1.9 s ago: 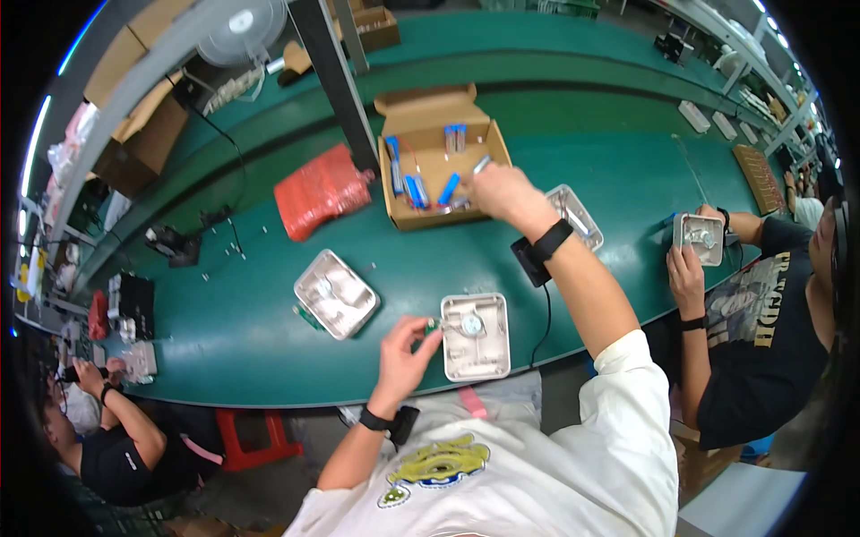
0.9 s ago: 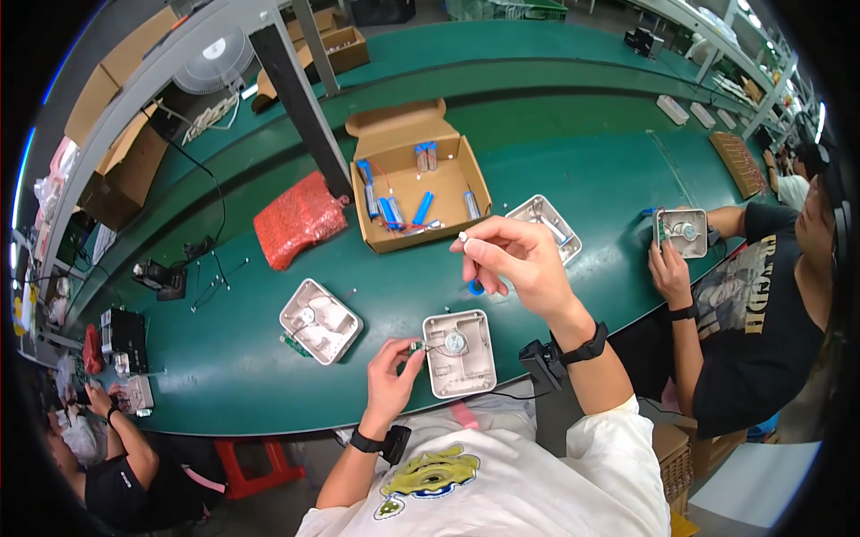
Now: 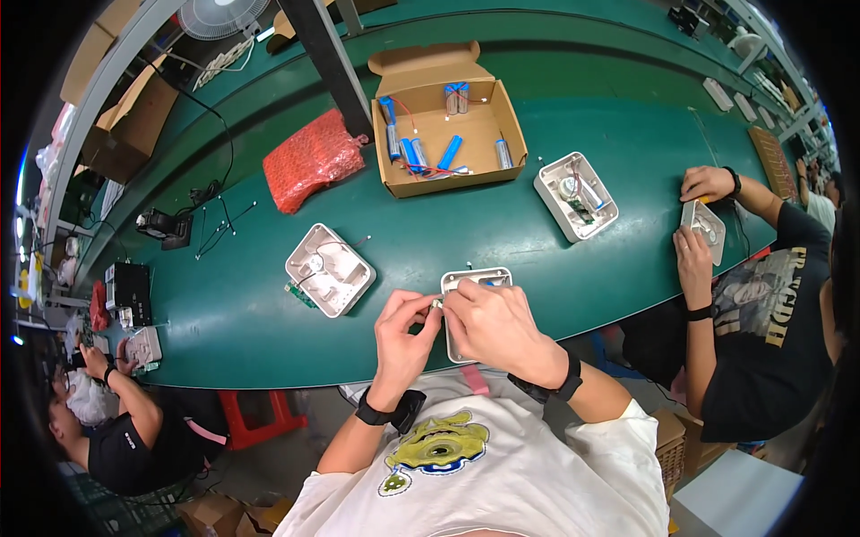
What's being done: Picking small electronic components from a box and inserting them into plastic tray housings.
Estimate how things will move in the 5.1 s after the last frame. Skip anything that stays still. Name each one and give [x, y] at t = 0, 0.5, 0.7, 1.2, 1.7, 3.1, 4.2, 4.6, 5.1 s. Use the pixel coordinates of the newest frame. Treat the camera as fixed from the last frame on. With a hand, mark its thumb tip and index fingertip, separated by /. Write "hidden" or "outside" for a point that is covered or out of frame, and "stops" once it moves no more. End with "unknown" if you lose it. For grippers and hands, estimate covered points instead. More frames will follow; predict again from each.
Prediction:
white plastic housing with speaker: [476, 313] [476, 313] [476, 313] [476, 313] [476, 313] [551, 215] [580, 209] stops
white plastic housing with speaker: [329, 270] [329, 270] [329, 270] [329, 270] [329, 270] [329, 270] [449, 303] [456, 311] [455, 311]
blue battery with wire lead: [490, 283] [486, 285] [487, 285] [490, 288] [489, 316] [581, 204] stops
small green circuit board: [435, 305] [438, 308] [439, 309] [440, 310] [439, 314] [589, 228] stops
small green circuit board: [300, 294] [300, 294] [300, 294] [300, 294] [300, 294] [300, 294] [405, 298] [414, 302] [417, 305]
left hand: [436, 313]/[436, 297] [443, 313]/[441, 296] [443, 314]/[442, 297] [441, 315]/[441, 300] [443, 324]/[439, 306] [317, 297]/[294, 276] [422, 302]/[408, 292] [429, 306]/[418, 299] [426, 311]/[421, 298]
right hand: [453, 310]/[457, 308] [457, 312]/[462, 313] [459, 310]/[463, 313] [456, 308]/[459, 312] [498, 314]/[496, 283] [541, 242]/[557, 210] [454, 310]/[442, 306] [456, 298]/[448, 296] [459, 296]/[454, 292]

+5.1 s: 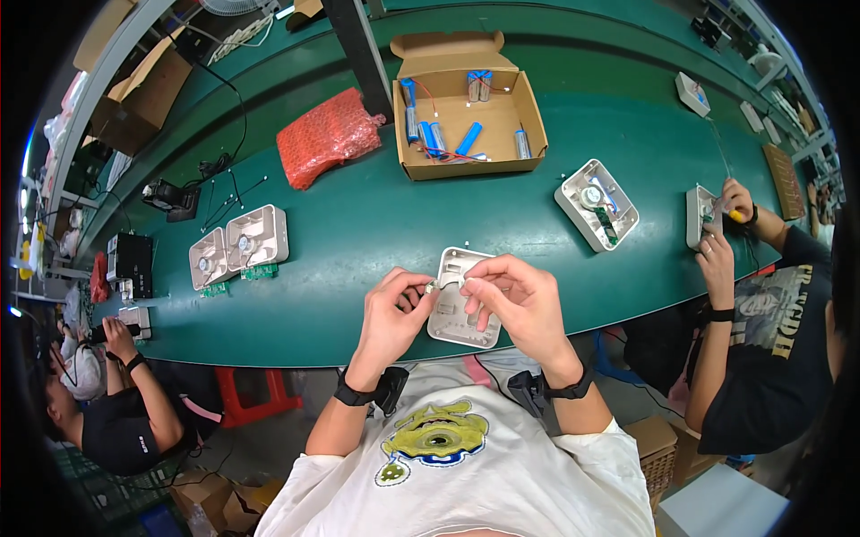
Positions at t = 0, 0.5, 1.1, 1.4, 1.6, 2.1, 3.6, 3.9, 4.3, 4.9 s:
blue battery with wire lead: [473, 86] [473, 86] [473, 86] [473, 86] [473, 86] [473, 86] [503, 247] [491, 269] [483, 284] [481, 307]
right hand: [472, 282]/[467, 277] [467, 284]/[468, 283] [453, 288]/[456, 286] [453, 288]/[455, 287] [454, 288]/[456, 287] [487, 193]/[488, 185] [520, 214]/[503, 209] [510, 252]/[495, 243] [485, 275]/[484, 267] [459, 294]/[462, 289]

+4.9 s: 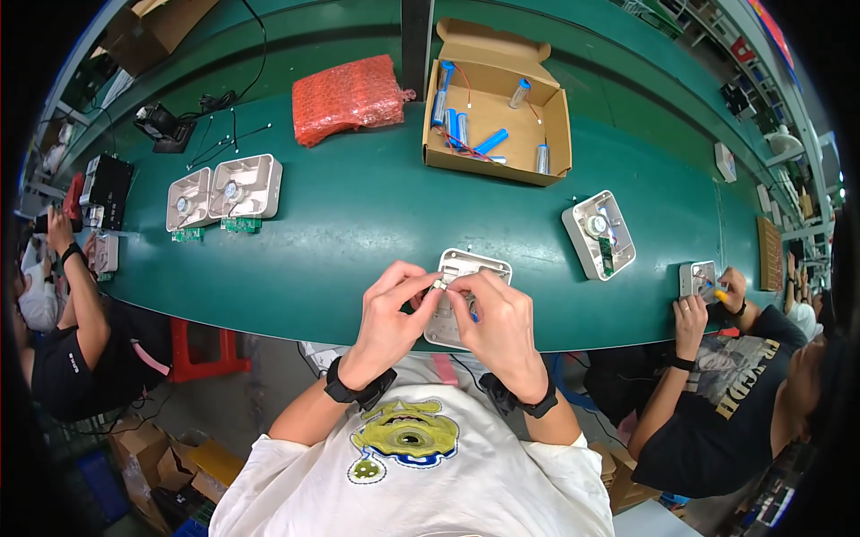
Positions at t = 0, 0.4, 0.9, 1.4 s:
blue battery with wire lead: [474, 309] [474, 308] [493, 283] [483, 300]
right hand: [453, 291]/[458, 287] [454, 292]/[459, 288] [455, 290]/[457, 288] [468, 337]/[498, 291]

